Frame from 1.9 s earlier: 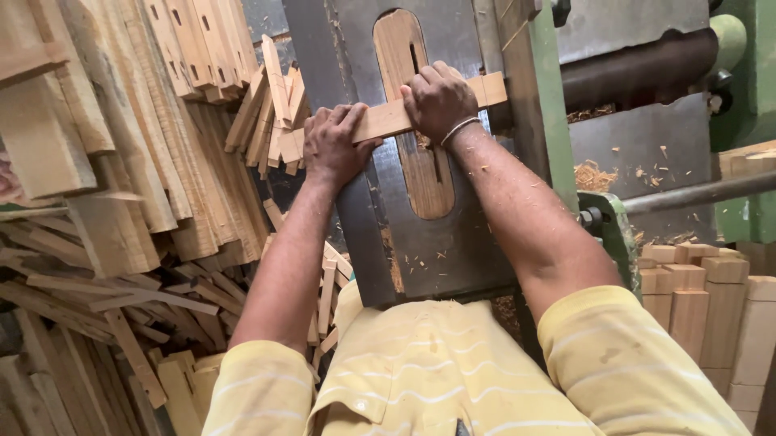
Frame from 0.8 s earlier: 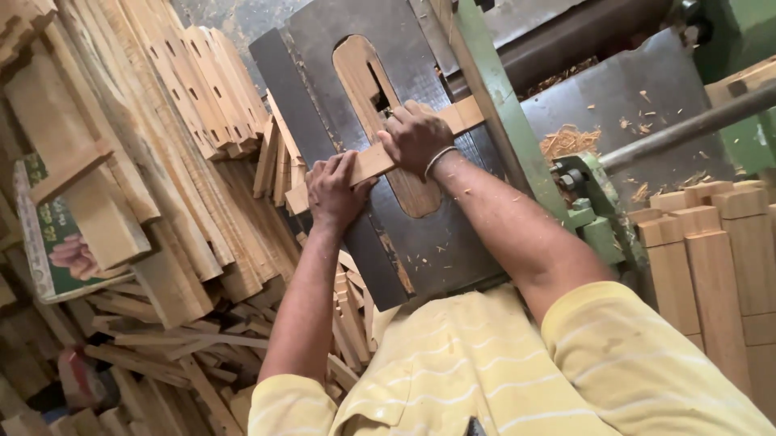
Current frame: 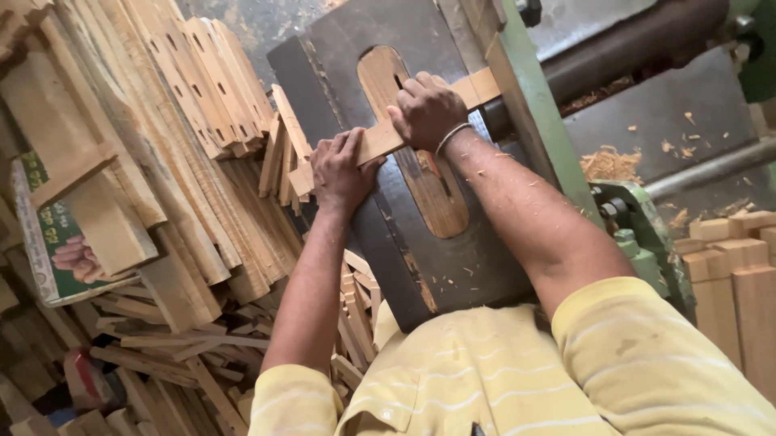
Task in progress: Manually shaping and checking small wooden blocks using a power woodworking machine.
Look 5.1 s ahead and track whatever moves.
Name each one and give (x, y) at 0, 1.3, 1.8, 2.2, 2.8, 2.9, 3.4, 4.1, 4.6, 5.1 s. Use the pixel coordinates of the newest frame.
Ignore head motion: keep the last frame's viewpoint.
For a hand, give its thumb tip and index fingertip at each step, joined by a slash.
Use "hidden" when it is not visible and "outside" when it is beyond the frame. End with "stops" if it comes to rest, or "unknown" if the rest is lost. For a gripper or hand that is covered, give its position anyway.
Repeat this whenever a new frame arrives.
wooden block with tenoned ends: (394, 132) (373, 135) (412, 194) (405, 172) (399, 152) (399, 147) (397, 142) (421, 162) (417, 141) (411, 123)
left hand: (384, 161)/(360, 130) (386, 192)/(362, 169) (403, 222)/(381, 188) (394, 195)/(375, 166) (387, 176)/(368, 146) (388, 174)/(367, 144) (390, 174)/(367, 146) (407, 187)/(387, 156) (403, 168)/(383, 138) (400, 155)/(377, 127)
right hand: (391, 114)/(406, 110) (357, 145)/(377, 103) (403, 186)/(415, 161) (401, 153)/(419, 149) (393, 133)/(412, 129) (392, 130)/(411, 125) (389, 131)/(407, 123) (412, 148)/(429, 143) (408, 126)/(424, 119) (401, 112)/(418, 102)

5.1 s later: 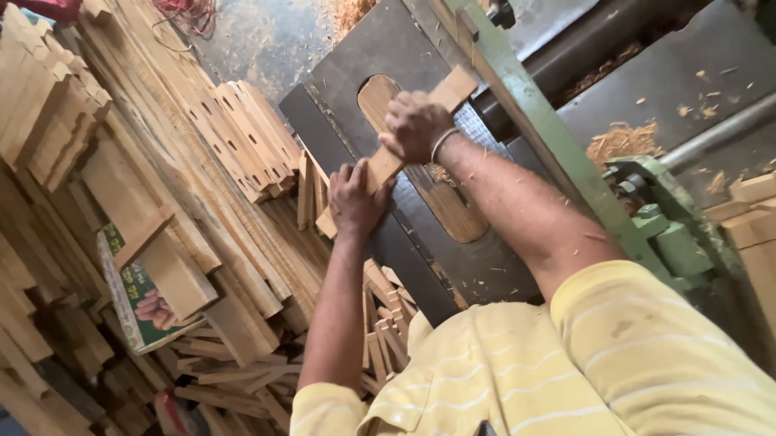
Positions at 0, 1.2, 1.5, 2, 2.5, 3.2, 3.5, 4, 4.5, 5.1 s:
wooden block with tenoned ends: (396, 151) (385, 195) (402, 295) (400, 320) (418, 341) (424, 293) (364, 296) (291, 157) stops
left hand: (393, 183)/(366, 162) (362, 248)/(324, 237) (350, 339)/(344, 347) (355, 373)/(348, 386) (369, 393)/(358, 358) (350, 359)/(355, 349) (370, 335)/(359, 334) (248, 283)/(212, 291) (389, 306)/(380, 298) (362, 289)/(353, 280)
right hand: (384, 144)/(399, 131) (415, 204)/(422, 169) (511, 337)/(513, 317) (520, 380)/(521, 362) (528, 339)/(517, 336) (547, 327)/(528, 314) (593, 305)/(583, 295) (646, 304)/(639, 296) outside outside

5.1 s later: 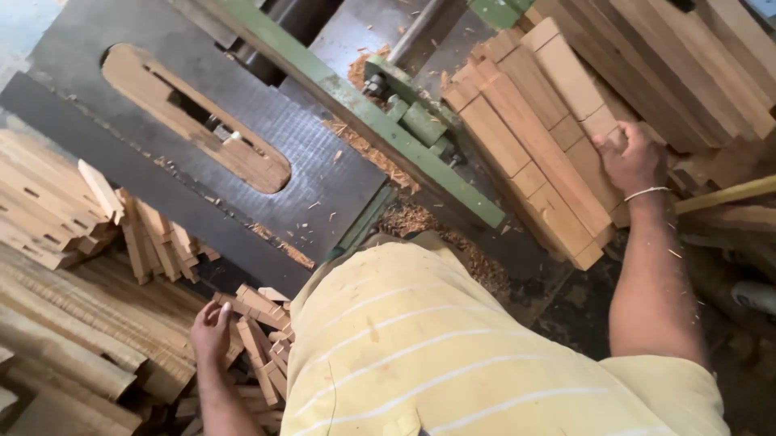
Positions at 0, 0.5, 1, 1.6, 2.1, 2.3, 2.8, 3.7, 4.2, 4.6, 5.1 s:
wooden block with tenoned ends: (588, 109) (494, 100) (186, 216) (238, 248) (208, 204) (200, 187) (195, 174) (182, 163) (173, 159) (191, 172) (241, 178)
left hand: (230, 302)/(218, 298) outside unknown
right hand: (592, 142)/(615, 127) (570, 160)/(548, 152) (246, 188)/(219, 185) (290, 231)/(272, 220) (221, 177)/(239, 165) (208, 159)/(230, 149) (200, 151)/(220, 141) (186, 141)/(205, 132) (180, 135)/(199, 128) (193, 154)/(211, 143) (237, 177)/(249, 157)

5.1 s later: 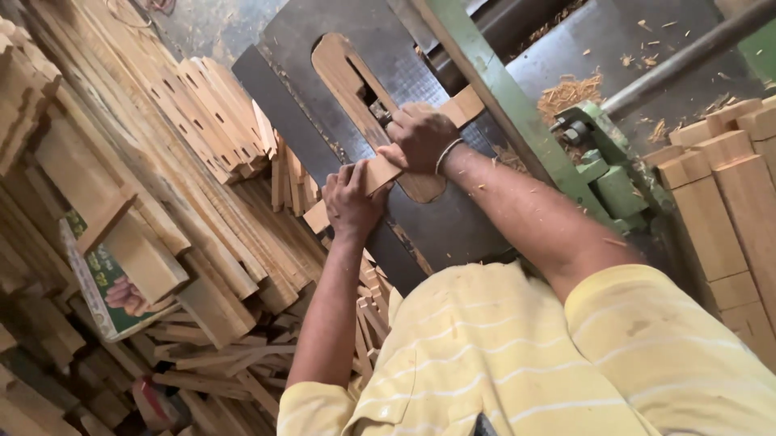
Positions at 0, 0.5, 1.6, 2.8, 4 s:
wooden block with tenoned ends: (394, 160) (389, 142) (376, 108) (388, 136) (344, 133)
left hand: (391, 188)/(367, 160) (383, 170)/(358, 144) (370, 141)/(344, 114) (391, 161)/(364, 139) (318, 264)/(308, 259)
right hand: (383, 153)/(400, 137) (375, 137)/(393, 120) (361, 104)/(377, 85) (379, 122)/(394, 107) (386, 155)/(370, 131)

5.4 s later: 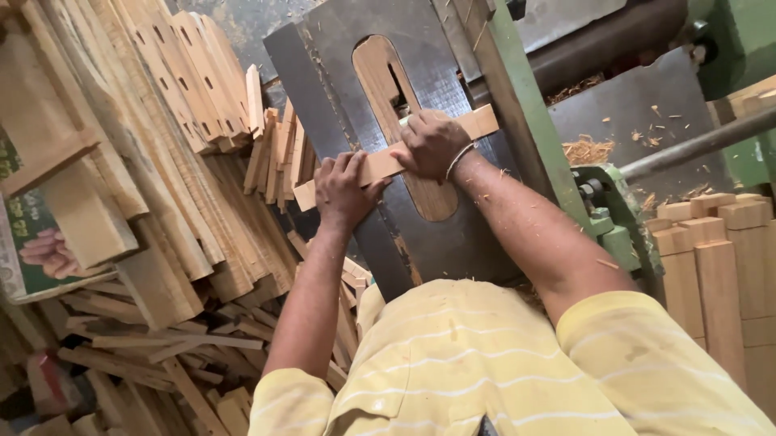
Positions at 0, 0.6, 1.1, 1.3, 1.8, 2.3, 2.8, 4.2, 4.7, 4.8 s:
wooden block with tenoned ends: (395, 159) (390, 152) (389, 149) (391, 147) (403, 177) (392, 146) (388, 135) (376, 264) (373, 288) (374, 289)
left hand: (386, 183)/(363, 155) (384, 172)/(359, 146) (382, 169)/(358, 144) (387, 167)/(357, 145) (399, 202)/(375, 173) (393, 158)/(369, 130) (388, 146)/(364, 119) (329, 270)/(331, 274) (333, 304)/(328, 314) (334, 309)/(328, 315)
right hand: (393, 155)/(403, 134) (390, 142)/(404, 127) (389, 135)/(403, 122) (390, 132)/(404, 119) (405, 167)/(418, 153) (398, 126)/(416, 112) (391, 113)/(406, 99) (506, 285)/(518, 255) (511, 325)/(523, 302) (514, 332)/(525, 305)

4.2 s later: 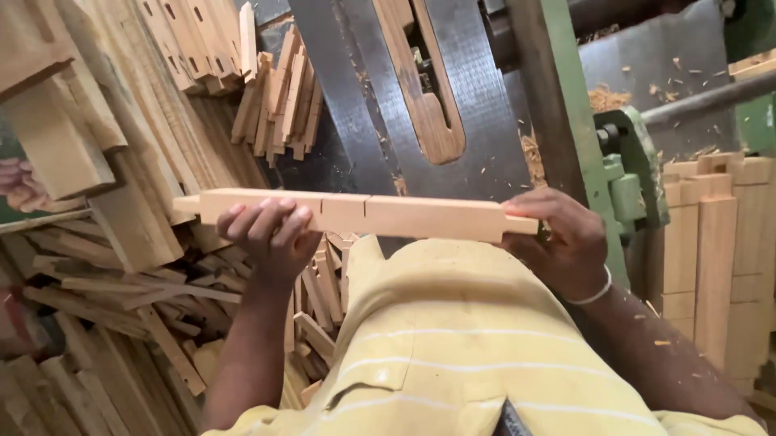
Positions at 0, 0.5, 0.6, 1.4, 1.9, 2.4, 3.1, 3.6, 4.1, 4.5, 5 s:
wooden block with tenoned ends: (356, 216) (351, 239) (352, 240) (367, 264) (280, 225) (231, 92) (248, 32) stops
darker wooden block with tenoned ends: (747, 266) (747, 266) (747, 266) (747, 266) (747, 266) (747, 266) (747, 266) (732, 246) (567, 204) (405, 162) (415, 160)
left hand: (304, 211)/(305, 214) (306, 246)/(299, 255) (306, 252)/(299, 256) (333, 284)/(323, 249) (288, 262)/(283, 268) (226, 163)/(186, 154) (329, 224)/(314, 215) (323, 235)/(308, 228) (305, 210)/(285, 201) (394, 186)/(375, 144) (392, 190)/(382, 152)
right hand: (494, 235)/(510, 204) (495, 276)/(511, 251) (497, 283)/(513, 254) (536, 248)/(505, 242) (602, 230)/(589, 228) (698, 247)/(692, 239) (721, 270)/(740, 276) (702, 267)/(738, 269) unknown

